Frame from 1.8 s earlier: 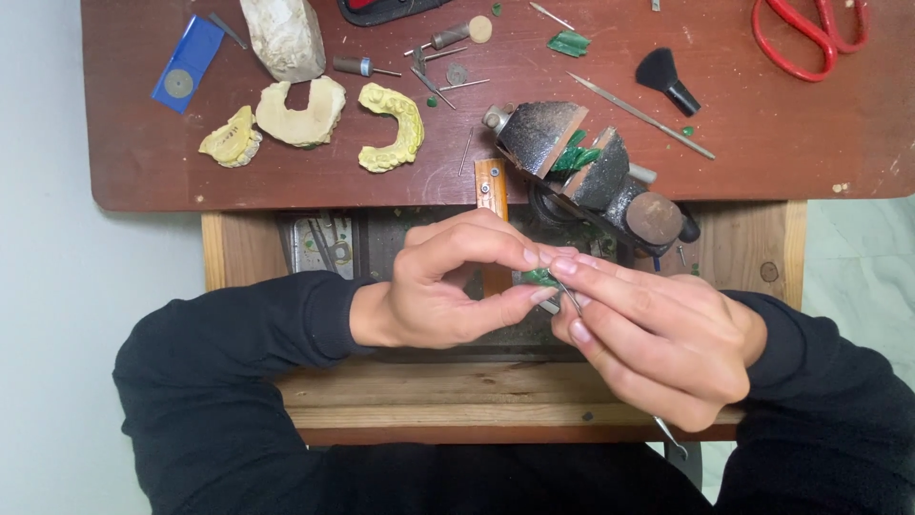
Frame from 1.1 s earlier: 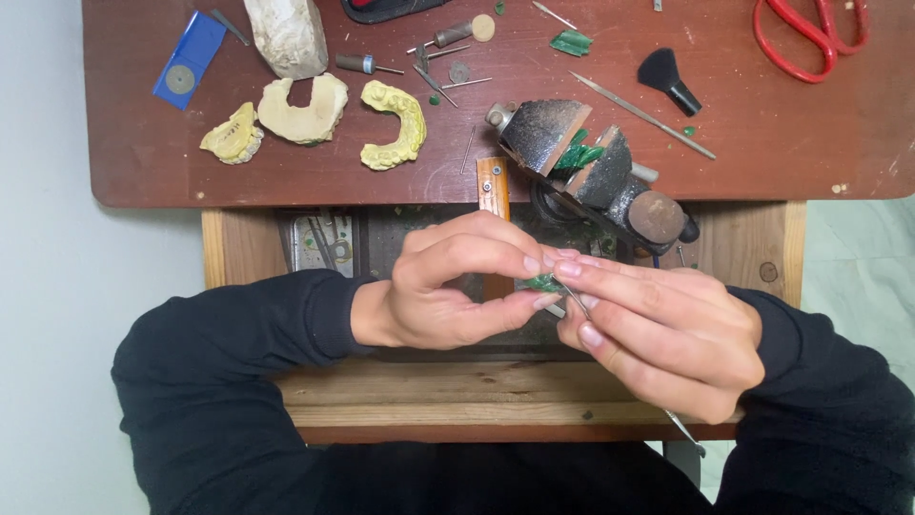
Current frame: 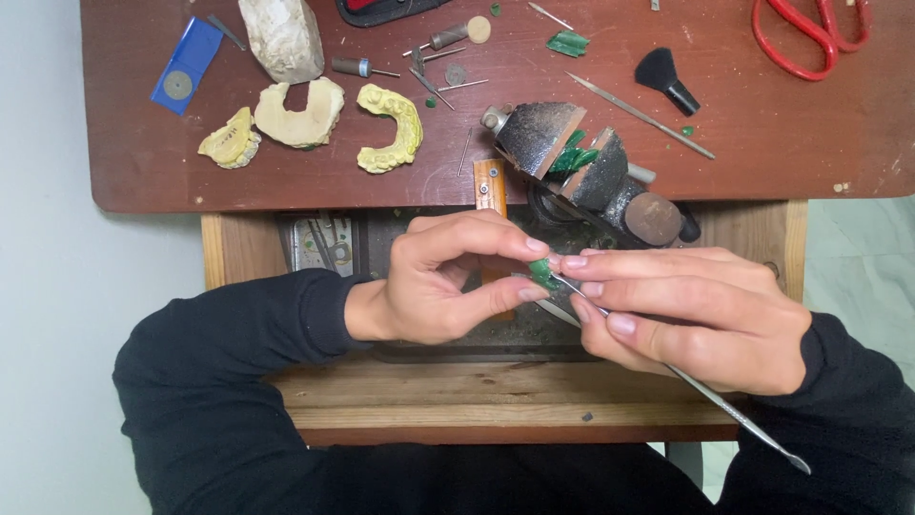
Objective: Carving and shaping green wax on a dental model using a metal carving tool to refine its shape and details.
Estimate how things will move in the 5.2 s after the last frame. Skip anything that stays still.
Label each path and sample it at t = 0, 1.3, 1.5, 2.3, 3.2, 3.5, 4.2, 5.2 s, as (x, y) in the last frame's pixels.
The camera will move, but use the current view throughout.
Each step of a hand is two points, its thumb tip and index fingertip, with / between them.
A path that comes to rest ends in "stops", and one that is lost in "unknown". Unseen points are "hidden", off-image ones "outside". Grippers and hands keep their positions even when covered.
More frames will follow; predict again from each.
carved green wax dental piece: (542, 272) (547, 272) (546, 272) (546, 270) (544, 279) (542, 278) (547, 277) (551, 294)
metal carving tool: (679, 372) (727, 332) (726, 347) (737, 337) (716, 354) (704, 362) (706, 369) (650, 379)
left hand: (539, 294)/(530, 250) (542, 290)/(541, 247) (541, 293)/(540, 247) (541, 285)/(545, 247) (535, 300)/(533, 251) (534, 296)/(528, 250) (536, 294)/(541, 244) (542, 308)/(535, 277)
right hand: (578, 313)/(603, 324) (575, 292)/(633, 304) (562, 294)/(625, 309) (569, 289)/(636, 307) (572, 308)/(623, 317) (568, 306)/(608, 318) (577, 309)/(613, 326) (567, 332)/(594, 335)

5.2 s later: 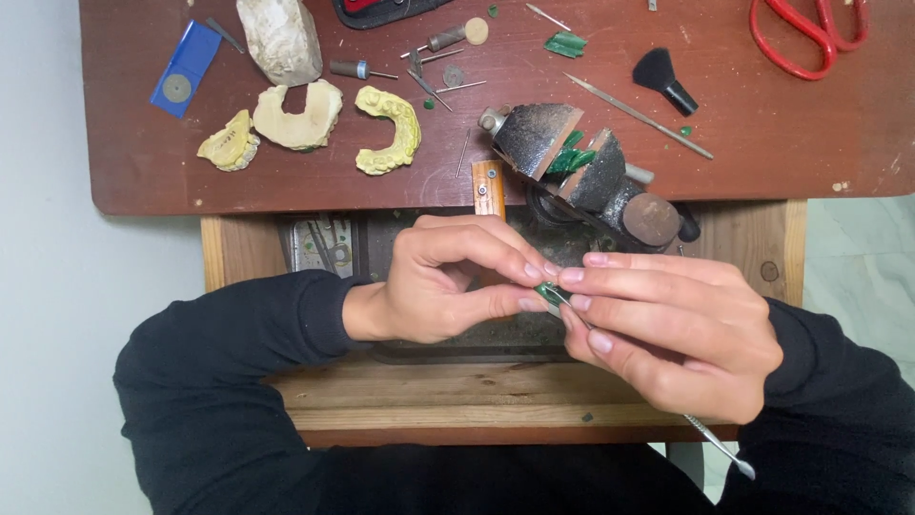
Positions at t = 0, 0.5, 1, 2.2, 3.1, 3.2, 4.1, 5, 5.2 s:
carved green wax dental piece: (550, 295) (551, 296) (549, 296) (532, 274) (533, 281) (532, 281) (541, 279) stops
metal carving tool: (649, 379) (653, 382) (657, 387) (658, 370) (634, 384) (634, 385) (695, 386) (677, 398) (671, 398)
left hand: (541, 309)/(534, 277) (543, 311)/(531, 286) (545, 317)/(526, 292) (541, 301)/(533, 240) (543, 288)/(528, 259) (541, 290)/(526, 261) (537, 285)/(520, 240) stops
right hand: (567, 332)/(593, 335) (572, 331)/(597, 335) (569, 336)/(594, 339) (576, 323)/(599, 326) (563, 324)/(601, 344) (566, 331)/(595, 342) (580, 318)/(601, 327) stops

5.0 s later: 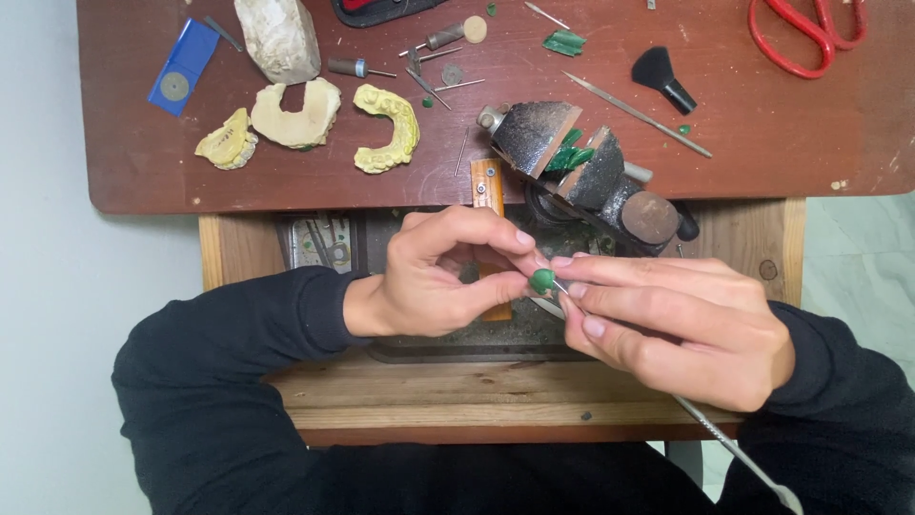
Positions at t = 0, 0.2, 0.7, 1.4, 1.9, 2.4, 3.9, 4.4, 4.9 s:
carved green wax dental piece: (543, 280) (542, 279) (539, 288) (527, 286) (529, 290) (532, 281) (533, 283) (544, 286) (540, 307)
metal carving tool: (676, 396) (670, 397) (680, 398) (696, 388) (689, 380) (674, 379) (683, 372) (667, 382) (667, 405)
left hand: (535, 284)/(520, 243) (534, 284)/(521, 243) (538, 283)/(526, 254) (533, 291)/(528, 267) (535, 302)/(533, 278) (529, 264)/(531, 270) (517, 278)/(531, 281) (532, 291)/(533, 232) (528, 301)/(546, 283)
right hand: (572, 319)/(602, 328) (575, 319)/(603, 328) (577, 332)/(603, 332) (566, 324)/(595, 331) (563, 319)/(592, 328) (562, 307)/(579, 316) (558, 306)/(588, 308) (569, 314)/(577, 313) (567, 347)/(579, 338)

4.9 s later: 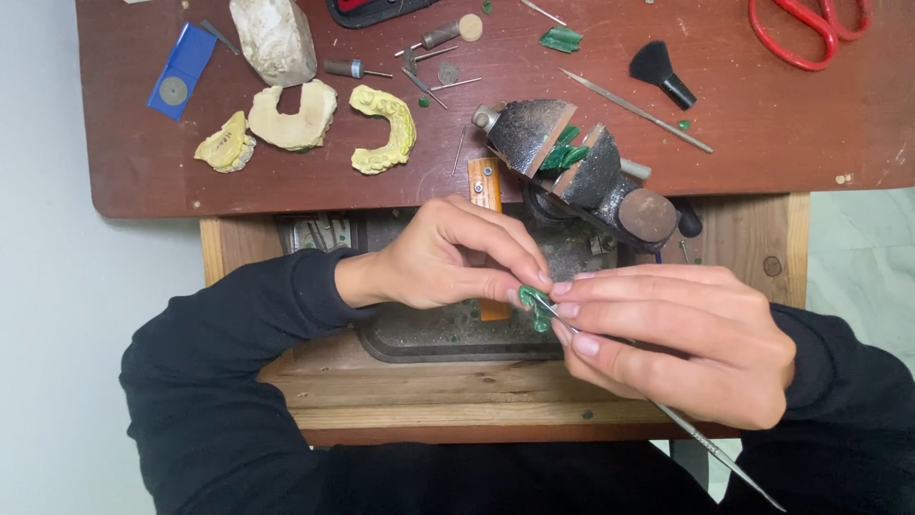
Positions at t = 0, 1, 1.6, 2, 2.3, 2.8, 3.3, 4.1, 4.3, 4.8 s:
metal carving tool: (662, 405) (663, 405) (684, 403) (681, 400) (695, 401) (692, 401) (671, 403) (678, 405) (655, 407) (673, 404)
right hand: (562, 347)/(573, 337) (555, 342)/(581, 337) (560, 334)/(588, 340) (558, 329)/(586, 336) (559, 326)/(595, 340) (562, 311)/(602, 336) (555, 326)/(596, 334) (559, 329)/(587, 335) (552, 328)/(594, 340) (555, 324)/(597, 337)

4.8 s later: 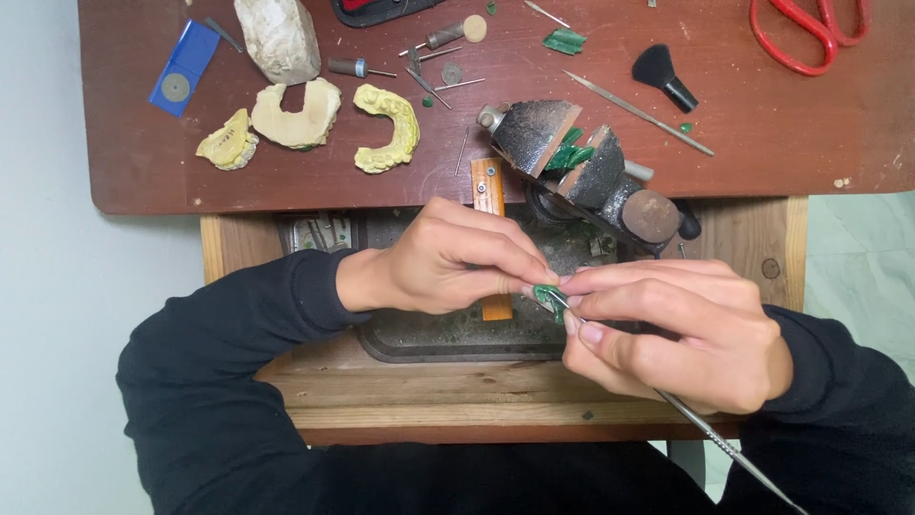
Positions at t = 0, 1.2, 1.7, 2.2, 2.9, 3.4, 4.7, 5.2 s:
carved green wax dental piece: (550, 300) (550, 306) (546, 310) (548, 312) (549, 303) (549, 299) (547, 299) (499, 269)
metal carving tool: (678, 403) (698, 404) (691, 408) (678, 412) (658, 409) (654, 407) (719, 403) (746, 361)
left hand: (536, 290)/(547, 277) (534, 296)/(549, 283) (532, 296)/(549, 287) (531, 299)/(550, 288) (532, 294)/(546, 281) (534, 289)/(545, 275) (538, 291)/(544, 276) (483, 269)/(465, 269)
right hand: (559, 324)/(601, 337) (562, 327)/(605, 343) (560, 340)/(592, 344) (563, 338)/(599, 348) (554, 334)/(600, 347) (554, 329)/(605, 346) (590, 326)/(614, 344) (612, 274)/(656, 296)

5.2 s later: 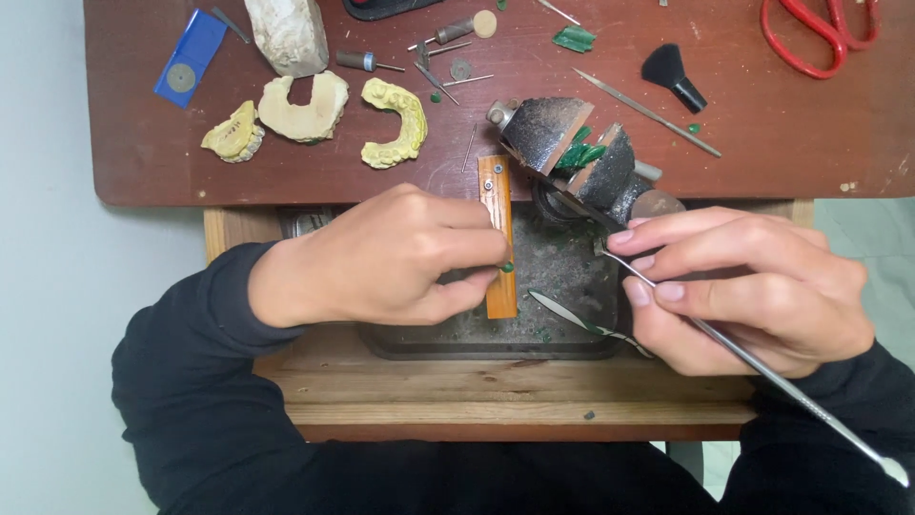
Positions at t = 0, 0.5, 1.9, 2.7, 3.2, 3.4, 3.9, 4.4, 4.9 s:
carved green wax dental piece: (506, 266) (518, 236) (548, 228) (543, 241) (546, 235) (557, 230) (553, 232) (545, 247) (547, 245)
metal carving tool: (755, 362) (839, 160) (722, 346) (760, 365) (700, 360) (754, 371) (724, 357) stops
black dusting brush: (672, 76) (672, 76) (600, 253) (627, 269) (601, 259) (642, 251) (620, 247) (613, 239) (605, 245)
left hand: (490, 266)/(471, 266) (508, 237)/(536, 232) (534, 245)/(540, 216) (529, 235)/(546, 223) (537, 248)/(541, 224) (536, 261)/(553, 191) (533, 252)/(535, 225) stops
right hand: (620, 273)/(665, 295) (728, 105)/(827, 129) (591, 279)/(686, 314) (627, 284)/(742, 334) (612, 294)/(676, 329) (638, 289)/(730, 346) (622, 277)/(674, 314) (633, 270)/(675, 304) (630, 279)/(670, 313)

